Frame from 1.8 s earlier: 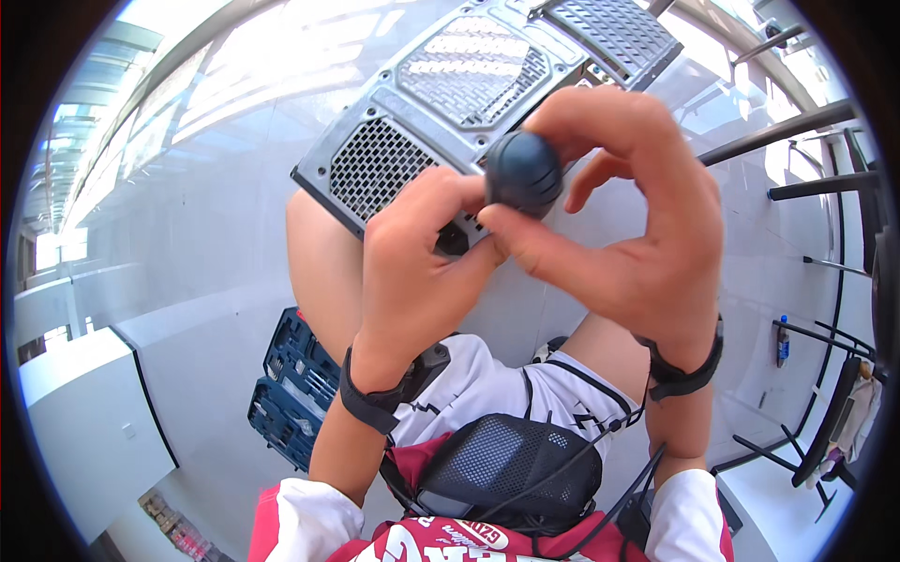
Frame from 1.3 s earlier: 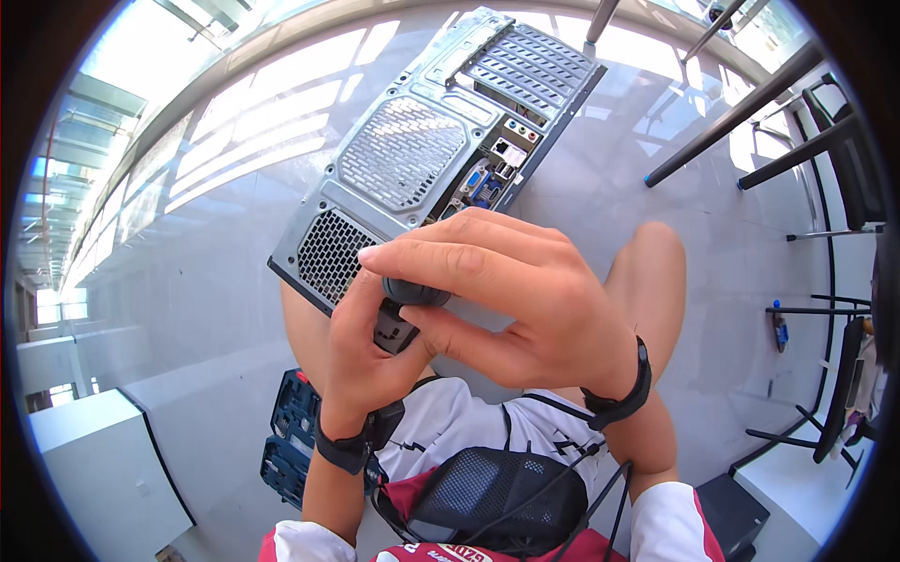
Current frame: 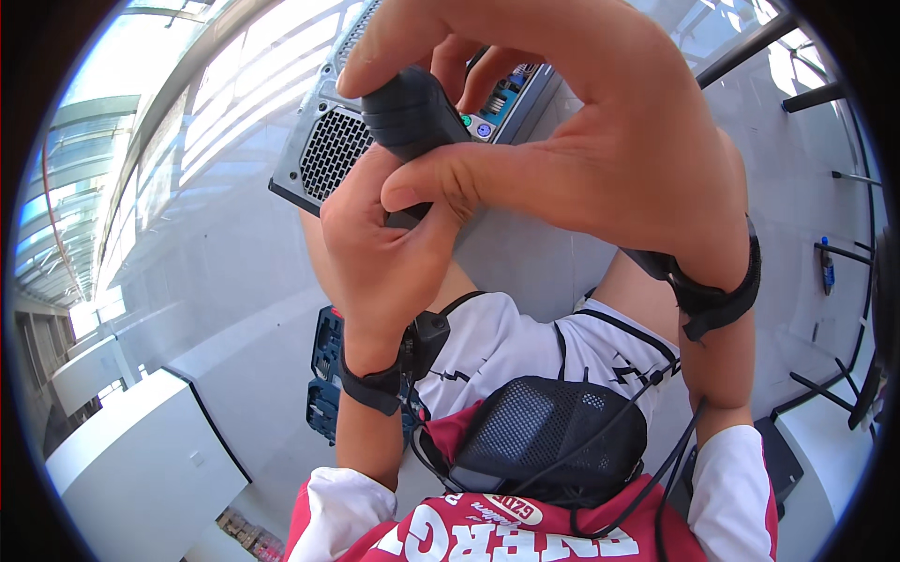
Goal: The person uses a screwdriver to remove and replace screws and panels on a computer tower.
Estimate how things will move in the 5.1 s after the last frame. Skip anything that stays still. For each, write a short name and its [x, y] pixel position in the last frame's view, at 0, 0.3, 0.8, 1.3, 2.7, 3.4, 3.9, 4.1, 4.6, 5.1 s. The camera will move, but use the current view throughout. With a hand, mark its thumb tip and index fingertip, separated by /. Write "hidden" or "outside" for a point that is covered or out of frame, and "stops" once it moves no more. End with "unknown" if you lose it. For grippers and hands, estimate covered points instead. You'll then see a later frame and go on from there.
dark-handled screwdriver: [419, 124] [382, 127] [373, 100] [347, 124] [360, 129] [349, 139] [342, 139] [381, 105] [418, 116] [392, 101]
computer tower: [387, 105] [465, 98] [439, 87] [472, 87] [449, 97] [453, 98] [458, 99] [482, 95] [484, 102] [472, 100]
left hand: [459, 190]/[433, 151] [445, 188]/[426, 135] [461, 189]/[420, 141] [444, 194]/[419, 144] [408, 188]/[358, 147] [424, 200]/[398, 156] [432, 204]/[417, 148] [464, 190]/[413, 127] [451, 200]/[406, 124] [450, 184]/[407, 134]

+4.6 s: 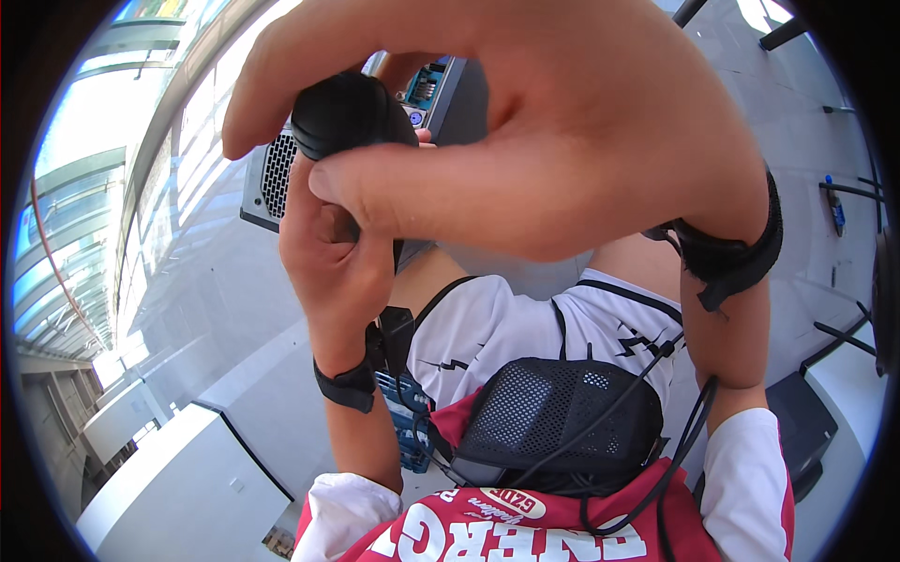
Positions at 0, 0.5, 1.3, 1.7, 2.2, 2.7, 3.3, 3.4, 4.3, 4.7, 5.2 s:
dark-handled screwdriver: [356, 121] [329, 112] [392, 88] [428, 79] [561, 56] [627, 111] [627, 117] [627, 120] [646, 136] stops
computer tower: [419, 91] [408, 92] [359, 91] [367, 93] [369, 82] [390, 69] [387, 64] [388, 65] [405, 53] stops
left hand: [405, 195]/[347, 131] [403, 180]/[352, 140] [354, 207]/[323, 106] [365, 202]/[346, 106] [436, 203]/[424, 112] [430, 178]/[429, 100] [408, 188]/[415, 122] [406, 185]/[418, 123] [407, 181]/[410, 110] [407, 181]/[404, 108] [398, 186]/[397, 98]

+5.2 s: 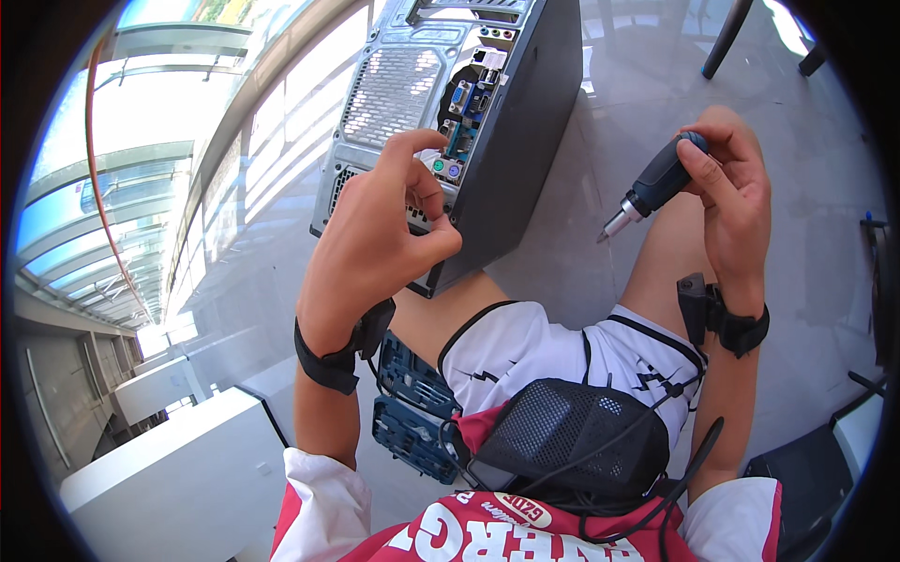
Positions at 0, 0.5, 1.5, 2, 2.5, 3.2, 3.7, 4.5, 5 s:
dark-handled screwdriver: [655, 187] [679, 177] [661, 23] outside outside outside outside [722, 199] [749, 162]
computer tower: [450, 112] [439, 116] [448, 17] [461, 42] [465, 35] [459, 45] [461, 43] [499, 9] [491, 11]
left hand: [443, 224]/[443, 151] [430, 233]/[397, 148] [557, 72]/[487, 14] [553, 57]/[483, 31] [539, 59]/[487, 25] [542, 59]/[492, 23] [540, 57]/[490, 23] [516, 46]/[472, 8] [513, 47]/[465, 11]
right hand: [690, 148]/[684, 131] [712, 125]/[693, 105] [623, 49]/[609, 25] outside outside outside outside [709, 195]/[711, 201] [740, 156]/[744, 155]

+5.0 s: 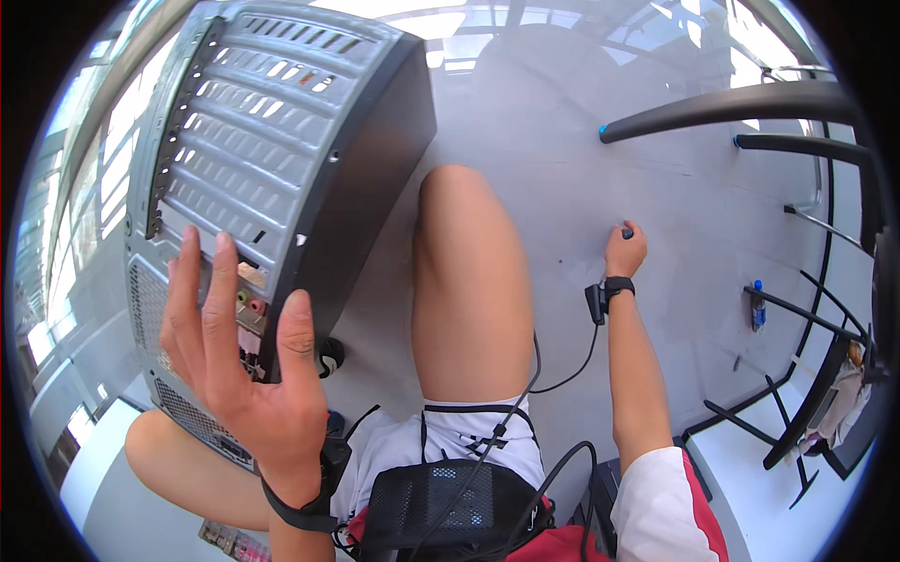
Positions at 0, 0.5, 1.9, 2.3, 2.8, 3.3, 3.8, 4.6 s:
dark-handled screwdriver: [627, 233] [601, 215] [497, 152] [494, 153] [556, 120] [314, 38] [306, 50] [404, 54]
computer tower: [267, 211] [227, 246] [234, 299] [231, 296] [230, 296] [232, 297] [232, 302] [237, 292]
left hand: [293, 294]/[227, 236] [318, 300]/[258, 230] [328, 286]/[263, 222] [325, 283]/[262, 217] [325, 284]/[263, 219] [323, 287]/[260, 222] [323, 287]/[261, 223] [348, 279]/[282, 220]
right hand: [619, 227]/[625, 223] [574, 173]/[579, 172] [379, 104]/[422, 87] [379, 101]/[417, 85] outside unknown

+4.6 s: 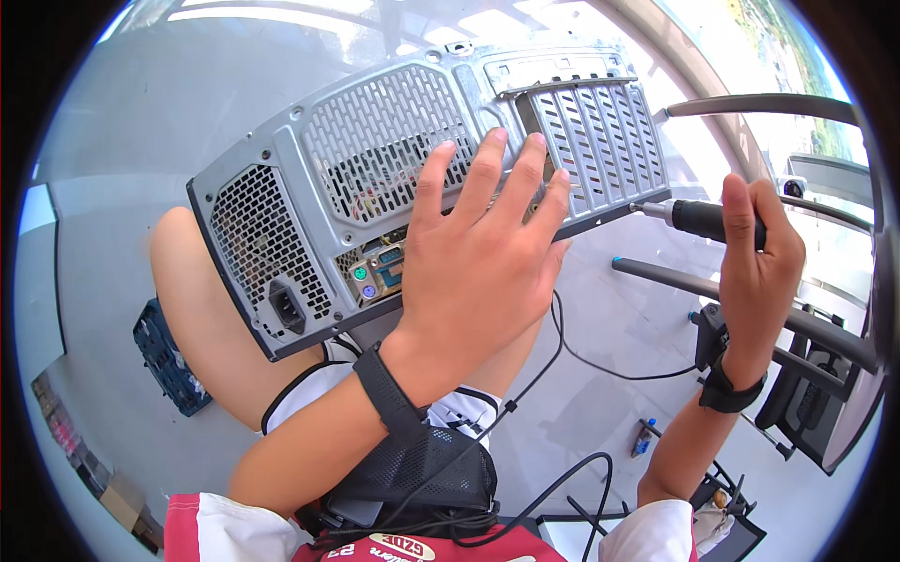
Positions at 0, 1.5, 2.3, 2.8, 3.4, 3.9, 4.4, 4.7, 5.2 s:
dark-handled screwdriver: [700, 219] [702, 227] [689, 205] [703, 231] [663, 234] [668, 236] [711, 252] [682, 236] [673, 229]
computer tower: [429, 176] [444, 168] [462, 130] [439, 169] [391, 136] [388, 130] [378, 129] [368, 131] [357, 130]
left hand: [550, 243]/[563, 185] [527, 262]/[562, 195] [391, 325]/[452, 247] [261, 161]/[278, 147] [263, 157]/[281, 162] [267, 171]/[283, 167] stops
right hand: [723, 189]/[731, 208] [711, 201]/[720, 239] [667, 220]/[686, 184] [679, 245]/[714, 225] [673, 259]/[680, 250] [669, 247]/[691, 268] [660, 211]/[667, 254] [673, 259]/[696, 248] [676, 239]/[695, 263]

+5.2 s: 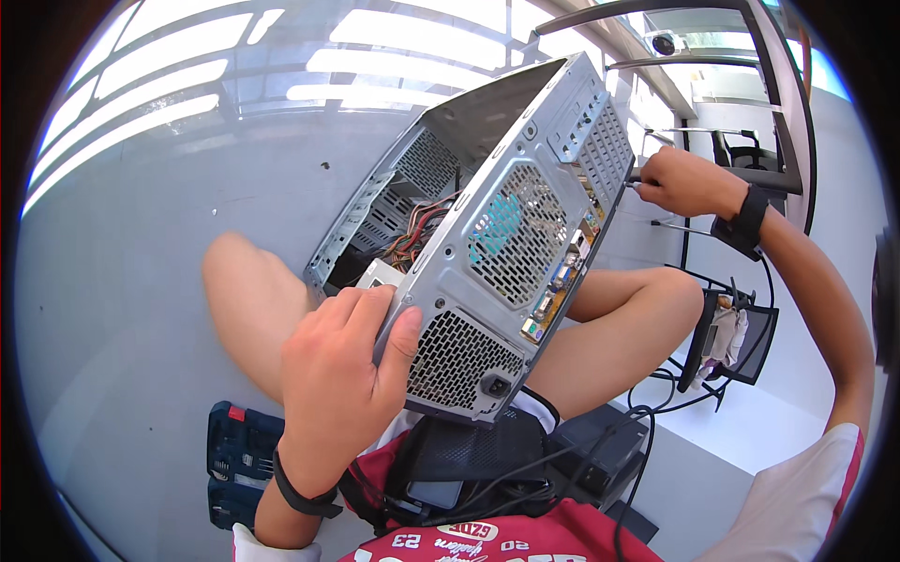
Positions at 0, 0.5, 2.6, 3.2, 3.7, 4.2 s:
dark-handled screwdriver: [640, 180] [670, 199] [632, 186] [673, 197] [647, 195] [637, 177]
computer tower: [478, 239] [472, 243] [488, 238] [485, 233] [474, 256] [448, 300]
left hand: [412, 315]/[393, 306] [413, 315]/[389, 311] [409, 311]/[384, 316] [409, 313]/[383, 320] [411, 307]/[388, 312] [370, 341]/[349, 329]
right hand: [646, 188]/[661, 196] [639, 174]/[645, 201] [653, 201]/[652, 197] [641, 187]/[654, 201] [646, 200]/[660, 191] [648, 176]/[654, 173]

